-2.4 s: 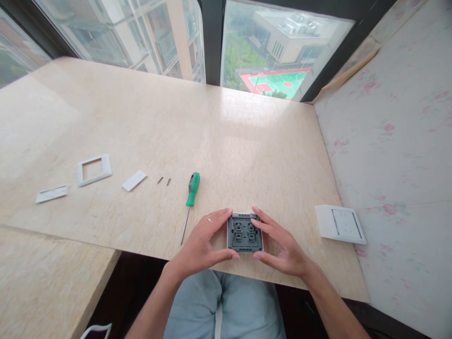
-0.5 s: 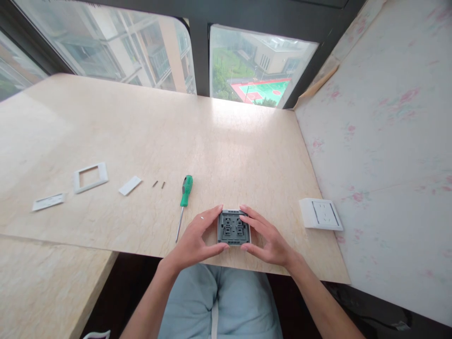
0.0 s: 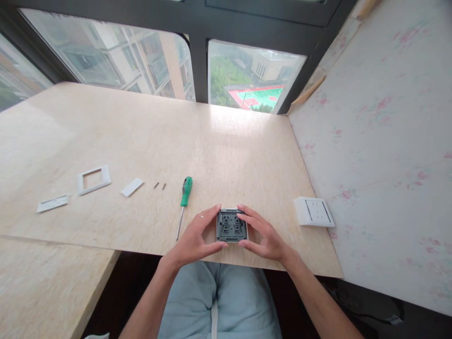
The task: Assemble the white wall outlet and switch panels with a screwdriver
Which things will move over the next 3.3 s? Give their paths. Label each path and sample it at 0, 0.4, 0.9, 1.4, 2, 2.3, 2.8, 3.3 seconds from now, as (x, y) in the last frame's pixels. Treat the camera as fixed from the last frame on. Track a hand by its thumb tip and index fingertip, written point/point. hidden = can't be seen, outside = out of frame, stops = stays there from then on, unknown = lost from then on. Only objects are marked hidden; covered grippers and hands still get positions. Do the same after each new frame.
right hand: (240, 244)/(236, 215) (240, 243)/(237, 214) (240, 244)/(238, 213) (243, 236)/(241, 211) (244, 231)/(242, 208) (238, 243)/(239, 210) (237, 243)/(239, 209) (242, 234)/(243, 206)

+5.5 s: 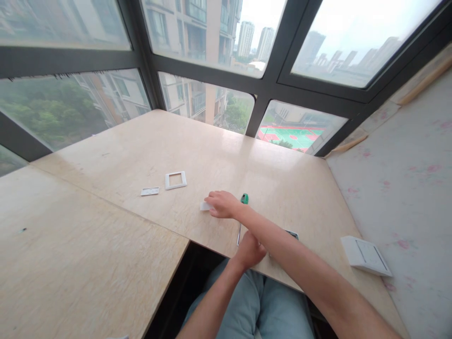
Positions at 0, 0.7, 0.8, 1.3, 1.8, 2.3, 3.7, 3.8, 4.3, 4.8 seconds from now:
dark gray switch module: (292, 235) (292, 235) (292, 235) (292, 235) (292, 235) (292, 235) (289, 242) stops
small metal screw: hidden hidden hidden (226, 198) (239, 198) (296, 222) (299, 241) stops
right hand: (211, 210)/(209, 207) (224, 197)/(220, 198) (224, 196)/(220, 199) (230, 197)/(225, 199) (245, 201)/(239, 199) (297, 225)/(296, 223) (307, 246)/(305, 254) (306, 246)/(306, 254) (302, 245)/(301, 253) (302, 245)/(296, 248)

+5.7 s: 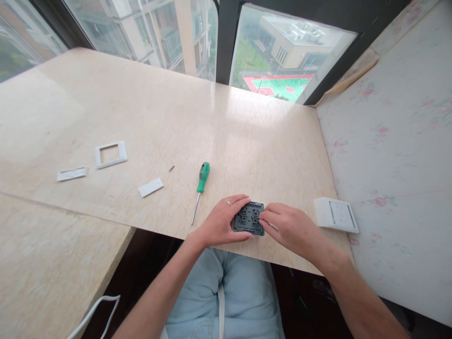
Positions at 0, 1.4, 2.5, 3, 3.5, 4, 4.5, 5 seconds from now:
right hand: (263, 219)/(265, 226) (267, 220)/(267, 228) (267, 220)/(260, 219) (265, 219)/(261, 224) (264, 215)/(268, 223) (270, 218)/(269, 225) (270, 219)/(268, 225) (274, 221)/(269, 227)

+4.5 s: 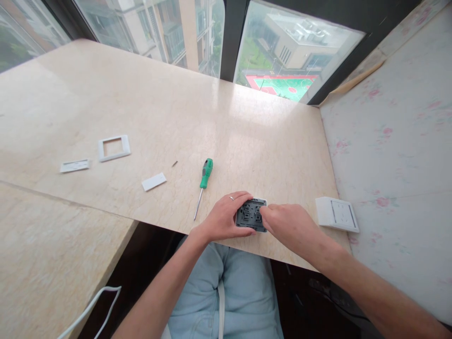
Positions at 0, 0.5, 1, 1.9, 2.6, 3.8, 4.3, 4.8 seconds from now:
right hand: (272, 216)/(270, 222) (276, 218)/(271, 224) (281, 219)/(271, 226) (273, 217)/(264, 221) (268, 213)/(266, 219) (269, 212)/(265, 219) (267, 213)/(264, 209) (266, 211)/(266, 208)

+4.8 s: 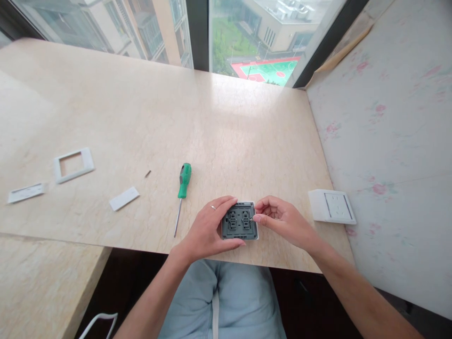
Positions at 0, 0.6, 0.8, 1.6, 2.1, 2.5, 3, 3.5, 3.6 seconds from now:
right hand: (253, 217)/(255, 212) (252, 218)/(256, 212) (252, 218)/(256, 213) (250, 242)/(253, 199) (251, 240)/(254, 201) (251, 238)/(255, 202) stops

